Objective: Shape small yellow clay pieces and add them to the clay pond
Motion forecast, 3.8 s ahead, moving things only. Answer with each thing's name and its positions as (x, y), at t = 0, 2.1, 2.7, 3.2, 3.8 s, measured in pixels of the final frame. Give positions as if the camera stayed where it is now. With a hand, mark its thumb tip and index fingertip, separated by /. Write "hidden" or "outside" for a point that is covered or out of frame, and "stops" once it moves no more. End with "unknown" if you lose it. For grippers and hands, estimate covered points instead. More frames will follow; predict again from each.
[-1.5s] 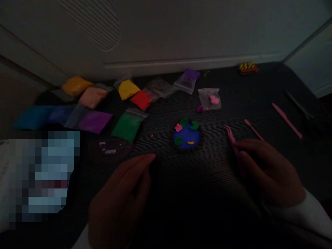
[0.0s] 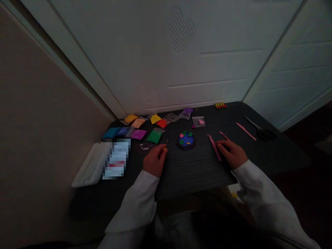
left hand: (167, 150)/(166, 145) (165, 147)/(163, 141) (166, 149)/(164, 148) (167, 154)/(164, 155) (165, 155)/(165, 151)

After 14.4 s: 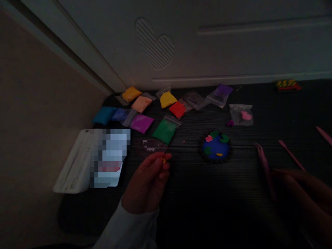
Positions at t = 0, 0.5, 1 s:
left hand: (162, 161)/(161, 156) (167, 165)/(167, 158) (169, 168)/(167, 165)

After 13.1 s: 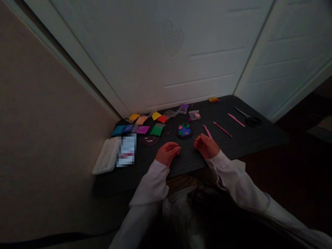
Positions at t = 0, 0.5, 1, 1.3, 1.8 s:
tiny yellow clay bit: hidden (191, 138) (189, 145) hidden hidden
right hand: (199, 135)/(194, 133) (192, 138)/(189, 136) (190, 145)/(188, 145) (192, 153)/(187, 148) (192, 157)/(187, 148)

